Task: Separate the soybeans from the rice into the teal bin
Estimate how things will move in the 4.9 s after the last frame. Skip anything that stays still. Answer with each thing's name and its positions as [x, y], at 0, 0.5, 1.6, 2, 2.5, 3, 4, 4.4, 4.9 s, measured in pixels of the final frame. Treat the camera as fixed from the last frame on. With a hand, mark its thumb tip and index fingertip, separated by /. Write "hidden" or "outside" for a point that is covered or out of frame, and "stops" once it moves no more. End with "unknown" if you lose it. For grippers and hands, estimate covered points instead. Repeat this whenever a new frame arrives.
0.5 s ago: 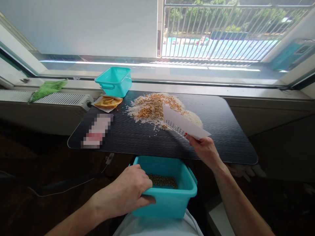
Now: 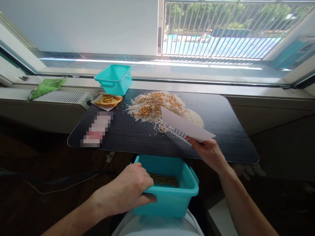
white slotted plastic scraper: [184, 127] [180, 124] [166, 137] [160, 149] [189, 124] [179, 123] [177, 136] [179, 135] [161, 149]
teal bin with soybeans: [164, 185] [165, 185] [157, 183] [151, 180] [157, 182] stops
left hand: [153, 198]/[142, 195] [153, 199]/[142, 195] [146, 195]/[136, 194] [140, 194]/[131, 193] [146, 194]/[136, 192] stops
right hand: [188, 138]/[186, 139] [185, 135]/[182, 136] [175, 146]/[170, 141] [172, 154]/[167, 156] [192, 135]/[190, 137] [184, 135]/[181, 134] [182, 145]/[178, 139] [185, 146]/[181, 140] [172, 160]/[166, 157]

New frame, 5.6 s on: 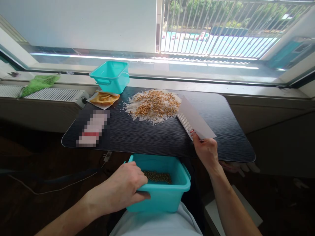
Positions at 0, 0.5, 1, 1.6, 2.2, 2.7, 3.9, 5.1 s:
white slotted plastic scraper: [194, 122] [185, 119] [175, 125] [171, 136] [169, 116] [149, 132] [168, 119] [176, 128]
teal bin with soybeans: [157, 183] [158, 182] [159, 183] [157, 182] [156, 182] [147, 178] [154, 181] [157, 182]
left hand: [146, 195]/[136, 193] [146, 192]/[137, 192] [148, 196]/[137, 193] [146, 196]/[136, 193] [144, 195]/[134, 193] [135, 191]/[126, 191] [143, 193]/[132, 192] [145, 194]/[136, 192]
right hand: [192, 132]/[190, 139] [187, 131]/[188, 139] [182, 136]/[180, 136] [179, 147]/[174, 143] [175, 127]/[174, 131] [160, 141]/[155, 137] [174, 128]/[174, 130] [182, 138]/[179, 136]

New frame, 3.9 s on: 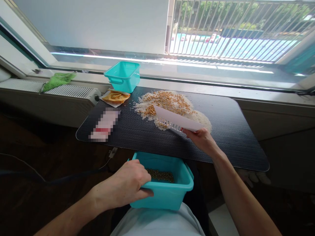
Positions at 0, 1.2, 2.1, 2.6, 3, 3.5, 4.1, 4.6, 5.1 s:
white slotted plastic scraper: [177, 121] [186, 130] [174, 131] [180, 145] [183, 122] [176, 121] [180, 132] [178, 131] [171, 131]
right hand: [183, 130]/[182, 132] [192, 141]/[188, 138] [184, 140]/[179, 135] [189, 153]/[184, 152] [188, 134]/[187, 136] [182, 131]/[181, 135] [187, 142]/[183, 139] [185, 142]/[180, 138] [179, 141]/[176, 141]

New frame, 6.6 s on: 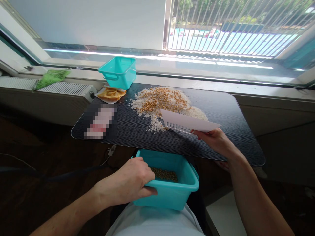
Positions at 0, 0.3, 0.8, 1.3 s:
white slotted plastic scraper: [187, 123] [187, 123] [191, 131] [186, 127]
right hand: [193, 132]/[191, 132] [193, 133]/[190, 133] [197, 140]/[193, 140] [192, 138]/[189, 138]

